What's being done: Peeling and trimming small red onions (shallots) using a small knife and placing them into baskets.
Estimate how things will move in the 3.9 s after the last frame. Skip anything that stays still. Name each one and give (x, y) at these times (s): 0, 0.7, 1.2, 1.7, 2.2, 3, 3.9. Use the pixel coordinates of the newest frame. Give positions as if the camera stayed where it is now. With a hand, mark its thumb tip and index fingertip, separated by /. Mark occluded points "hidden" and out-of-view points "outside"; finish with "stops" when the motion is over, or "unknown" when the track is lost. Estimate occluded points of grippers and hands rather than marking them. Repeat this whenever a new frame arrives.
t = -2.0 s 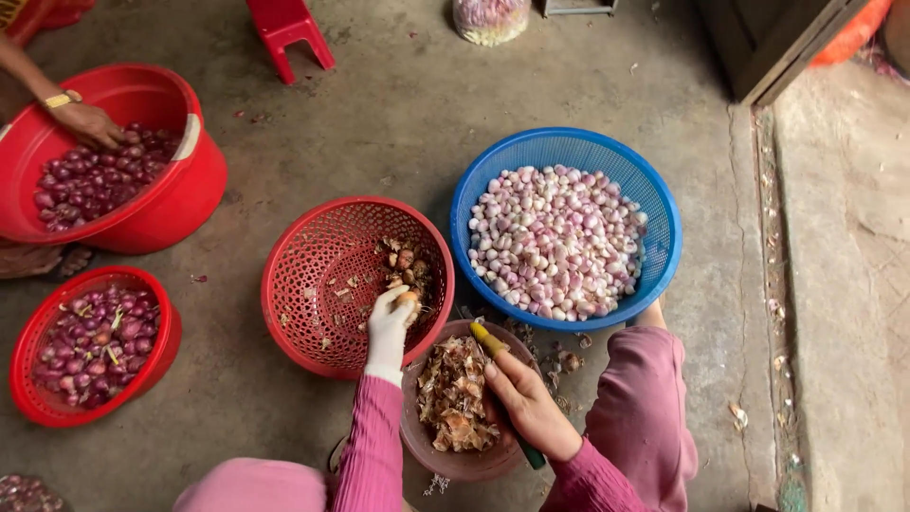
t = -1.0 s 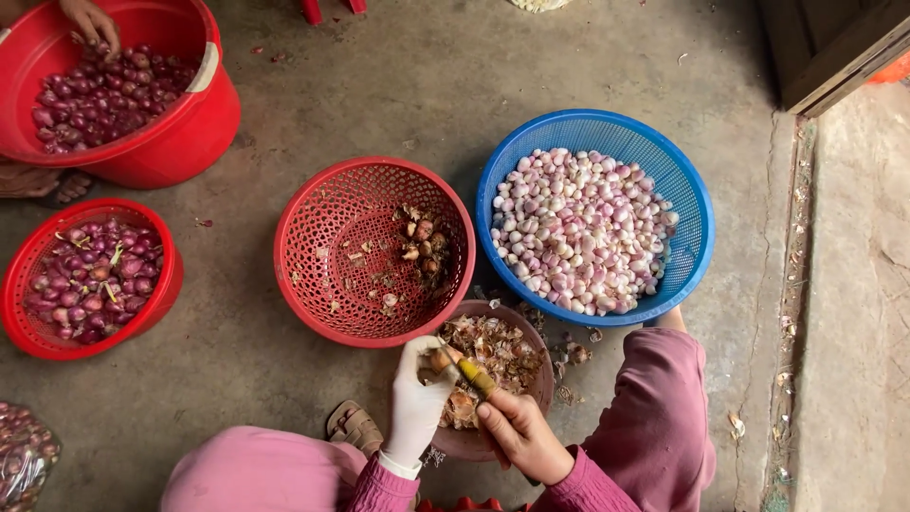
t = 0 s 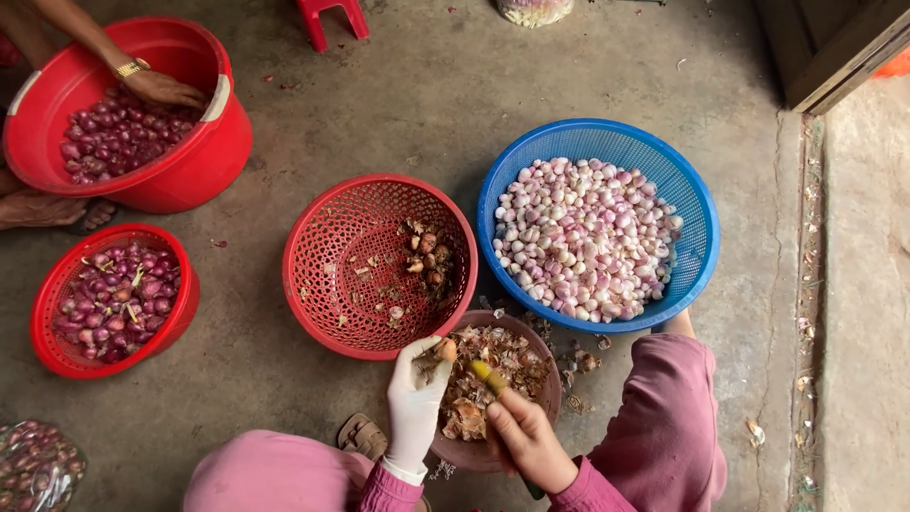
small green-handled knife: (498, 412) (513, 423) (492, 395) (492, 393) (492, 390) (491, 395) (512, 395)
round shallot: (445, 350) (465, 365) (456, 370) (455, 371) (463, 376) (468, 357) (468, 369)
left hand: (456, 366)/(441, 342) (467, 379)/(464, 352) (470, 385)/(461, 355) (471, 385)/(462, 361) (478, 392)/(463, 366) (462, 372)/(465, 348) (469, 380)/(474, 354)
right hand: (488, 408)/(479, 364) (508, 403)/(500, 360) (494, 413)/(483, 392) (494, 413)/(483, 397) (496, 408)/(497, 416) (494, 405)/(495, 420) (514, 394)/(498, 359)

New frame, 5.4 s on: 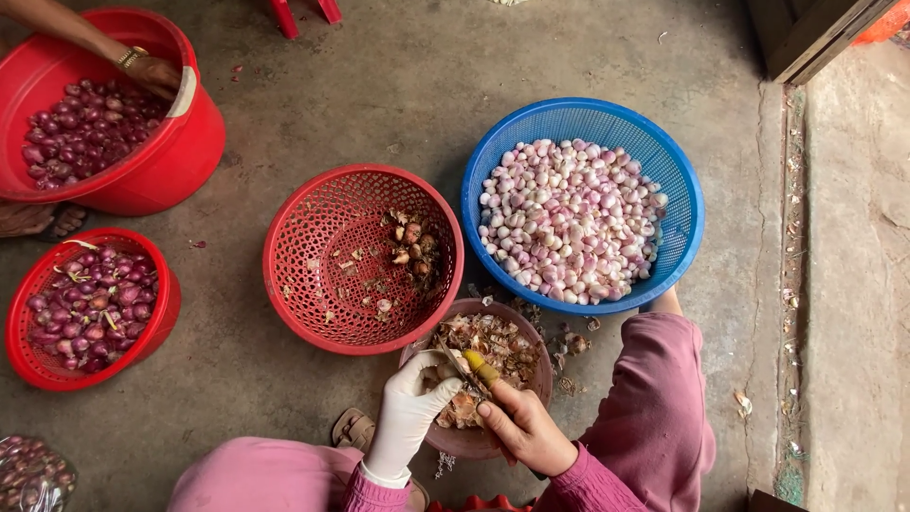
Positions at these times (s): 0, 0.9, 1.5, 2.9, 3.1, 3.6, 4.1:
small green-handled knife: (481, 391) (507, 380) (513, 384) (491, 405) (496, 394) (476, 396) (505, 389)
left hand: (459, 388)/(455, 363) (453, 382)/(457, 359) (437, 368)/(439, 345) (464, 384)/(458, 359) (440, 369)/(443, 353) (453, 382)/(446, 358) (456, 395)/(458, 375)
right hand: (482, 406)/(467, 363) (506, 378)/(488, 352) (502, 379)/(505, 330) (486, 387)/(474, 351) (495, 390)/(483, 351) (479, 412)/(474, 361) (503, 389)/(491, 349)

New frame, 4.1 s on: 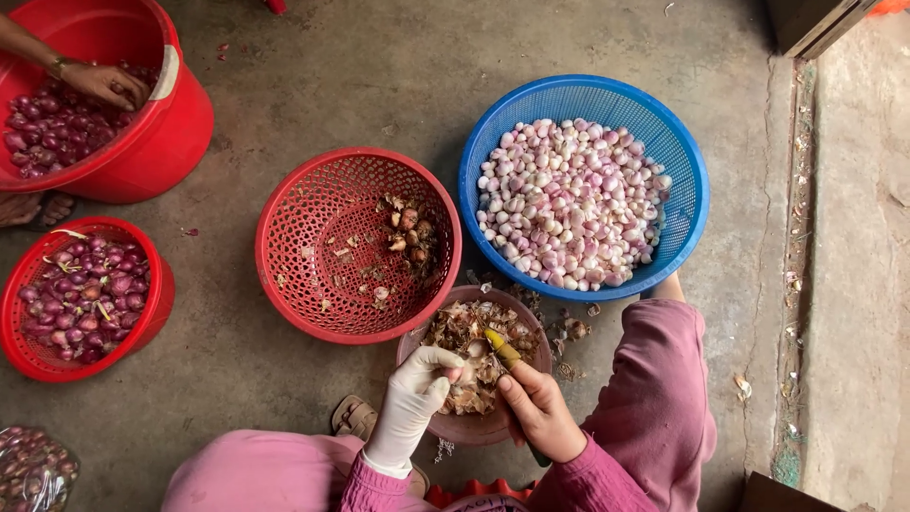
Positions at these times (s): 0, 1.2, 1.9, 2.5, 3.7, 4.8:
small green-handled knife: (505, 380) (482, 385) (507, 377) (480, 390) (470, 379) (513, 414)
round shallot: (454, 373) (436, 364) (441, 355) (438, 366) (433, 377) hidden
left hand: (454, 387)/(457, 367) (446, 368)/(443, 355) (443, 357)/(446, 333) (456, 370)/(457, 336) (455, 384)/(449, 371) (523, 257)/(527, 249)
right hand: (502, 380)/(490, 339) (475, 397)/(464, 353) (498, 371)/(498, 322) (484, 396)/(464, 360) (473, 397)/(464, 366) (513, 397)/(492, 354)

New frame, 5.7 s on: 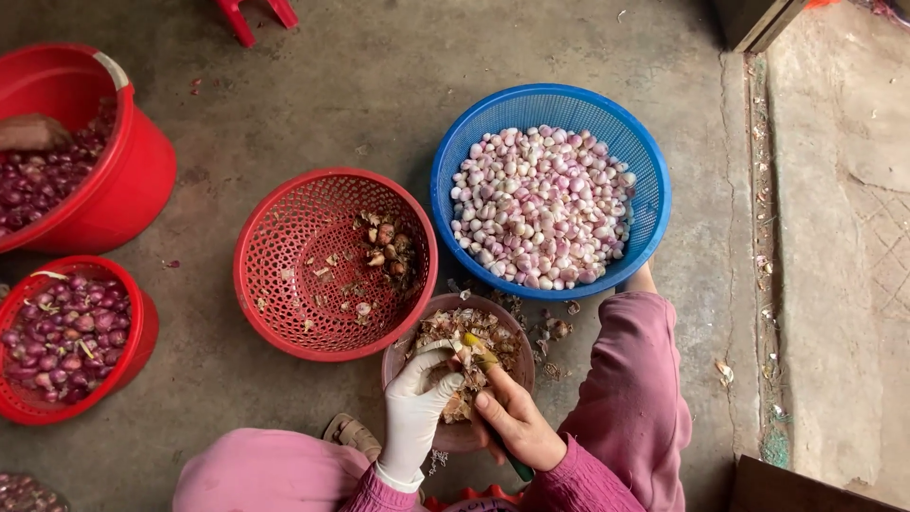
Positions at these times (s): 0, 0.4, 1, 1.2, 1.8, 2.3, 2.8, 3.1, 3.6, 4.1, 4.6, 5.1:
small green-handled knife: (483, 401) (487, 385) (466, 392) (467, 386) (461, 384) (470, 392) (475, 395) (471, 390) (473, 388) (487, 378) (463, 381) (536, 371)
small pale shallot: (455, 356) (435, 367) (436, 353) (425, 366) (425, 378) (440, 356) (441, 361) (436, 364) (439, 365) (437, 364) (425, 367) hidden
left hand: (460, 382)/(454, 354) (438, 373)/(443, 356) (440, 367)/(437, 353) (443, 374)/(443, 351) (445, 379)/(440, 367) (435, 366)/(437, 347) (439, 370)/(441, 355) (440, 371)/(439, 351) (441, 373)/(442, 350) (434, 371)/(438, 354) (440, 375)/(436, 351) (506, 329)/(509, 315)
right hand: (481, 398)/(470, 363) (494, 386)/(472, 382) (465, 405)/(459, 358) (463, 402)/(456, 355) (462, 403)/(469, 407) (464, 402)/(454, 352) (473, 394)/(457, 355) (473, 396)/(452, 369) (476, 393)/(453, 370) (489, 381)/(471, 365) (468, 399)/(457, 354) (529, 351)/(537, 310)

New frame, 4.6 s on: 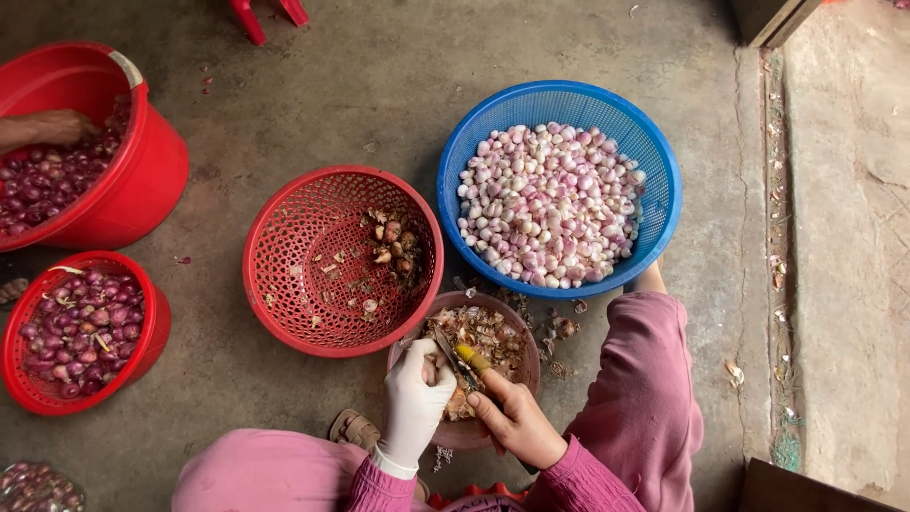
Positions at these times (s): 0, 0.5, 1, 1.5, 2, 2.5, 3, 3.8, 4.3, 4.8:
small green-handled knife: (468, 380) (542, 371) (519, 380) (482, 380) (486, 386) (485, 385) (488, 380) (517, 364) (491, 384) (527, 361)
small pink shallot: hidden hidden (492, 329) (461, 342) (464, 351) (461, 356) (461, 355) (465, 356) (461, 358) (451, 346)
left hand: (445, 374)/(441, 350) (511, 329)/(514, 314) (487, 337)/(491, 311) (455, 358)/(459, 330) (461, 365)/(464, 348) (458, 366)/(460, 349) (450, 355)/(462, 338) (456, 365)/(459, 343) (458, 367)/(456, 348) (445, 341)/(452, 331)
right hand: (473, 398)/(462, 353) (535, 350)/(543, 309) (515, 373)/(511, 328) (482, 399)/(472, 374) (481, 398)/(476, 348) (483, 393)/(474, 349) (490, 389)/(475, 356) (521, 363)/(506, 330) (491, 388)/(472, 354) (528, 361)/(520, 323)

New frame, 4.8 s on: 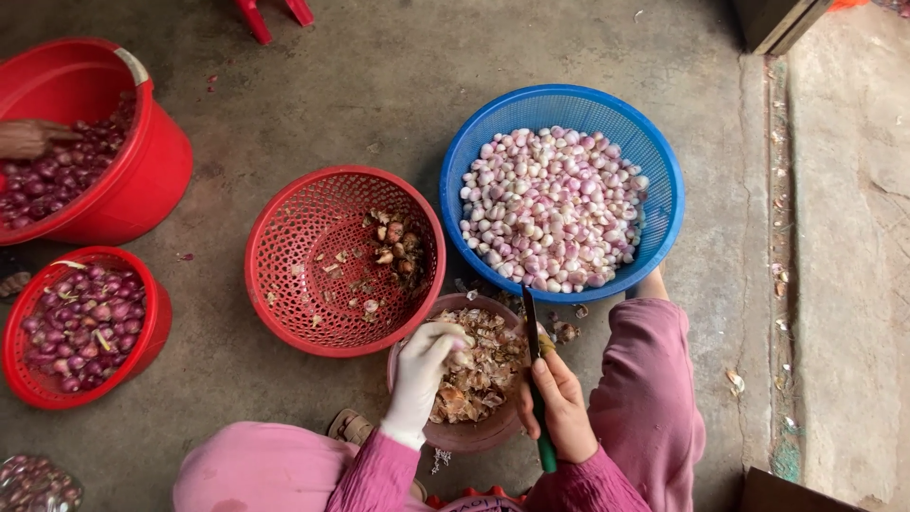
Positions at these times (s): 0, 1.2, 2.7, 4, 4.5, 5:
small green-handled knife: (536, 363) (503, 401) (476, 390) (489, 405) (484, 406) (496, 406)
brown-skinned shallot: hidden (396, 265) (447, 379) (461, 366) (472, 371) (445, 368)
left hand: (454, 340)/(461, 331) (391, 274)/(395, 255) (459, 390)/(452, 363) (464, 387)/(457, 345) (464, 391)/(454, 357) (444, 374)/(451, 358)
right hand: (538, 363)/(530, 324) (493, 382)/(491, 347) (478, 409)/(475, 370) (479, 408)/(479, 350) (484, 403)/(471, 380) (502, 406)/(473, 381)

